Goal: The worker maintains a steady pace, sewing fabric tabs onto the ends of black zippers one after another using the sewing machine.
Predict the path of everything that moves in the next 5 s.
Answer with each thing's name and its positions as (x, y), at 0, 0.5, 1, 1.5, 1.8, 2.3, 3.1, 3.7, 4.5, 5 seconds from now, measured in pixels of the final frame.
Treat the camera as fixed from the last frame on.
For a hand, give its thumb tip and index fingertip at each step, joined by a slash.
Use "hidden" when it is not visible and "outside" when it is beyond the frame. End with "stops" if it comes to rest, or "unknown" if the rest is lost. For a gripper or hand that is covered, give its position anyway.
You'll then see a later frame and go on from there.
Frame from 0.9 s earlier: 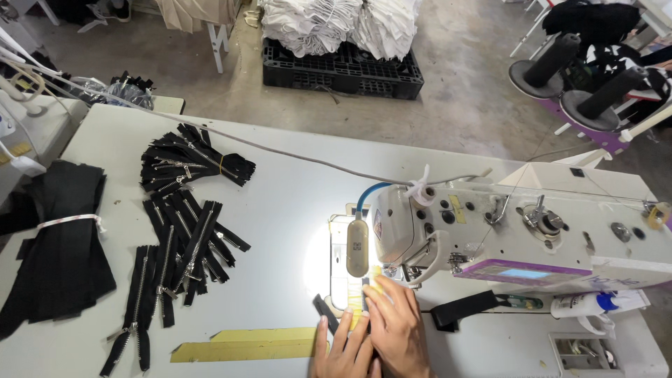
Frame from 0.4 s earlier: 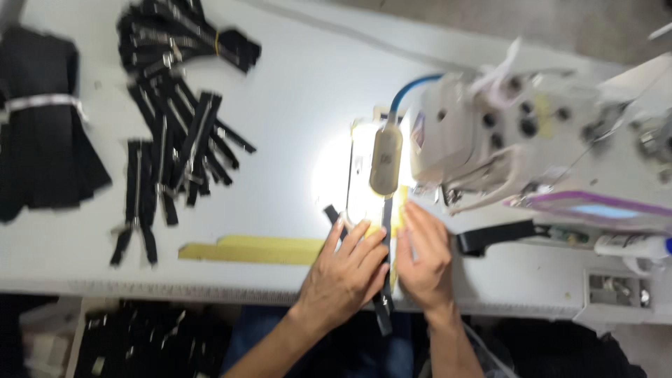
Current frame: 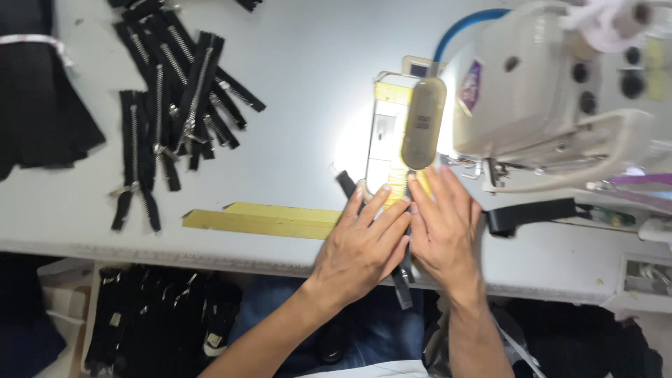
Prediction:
black fabric strip: hidden hidden hidden hidden (59, 59) (179, 131) (334, 224) (329, 251) (314, 228) (115, 92)
open black metal zipper: (397, 247) (402, 228) stops
left hand: (411, 236)/(414, 214) (377, 232)/(379, 220) (48, 109)/(14, 92) (18, 88)/(43, 121) (27, 72)/(38, 94) (363, 327)/(359, 308) (268, 240)/(272, 213) (252, 247)/(255, 240) (195, 225)/(194, 213) outside
right hand: (415, 204)/(411, 182) (438, 208)/(433, 184) (431, 206)/(426, 187) (437, 205)/(432, 185) (439, 207)/(433, 189) (365, 308)/(345, 275) (380, 250)/(376, 234) (375, 259)/(367, 256) (353, 255)/(356, 253) (237, 334)/(232, 310)

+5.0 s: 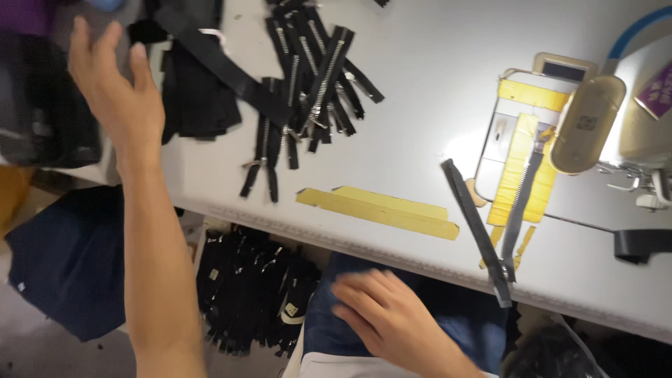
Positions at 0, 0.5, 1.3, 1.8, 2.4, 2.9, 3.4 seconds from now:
curled black fabric strip: (643, 244) (643, 244) (500, 307) (550, 253) (541, 255) stops
left hand: (140, 46)/(129, 26) (445, 222)/(455, 211) (521, 331)/(522, 289) (543, 226)/(577, 220) (543, 232)/(558, 228) (555, 226)/(528, 225) (557, 227)/(529, 225)
right hand: (340, 307)/(337, 285) outside (592, 334)/(586, 318) (652, 288)/(650, 279) (670, 302)/(669, 296) (670, 294)/outside (667, 294)/outside

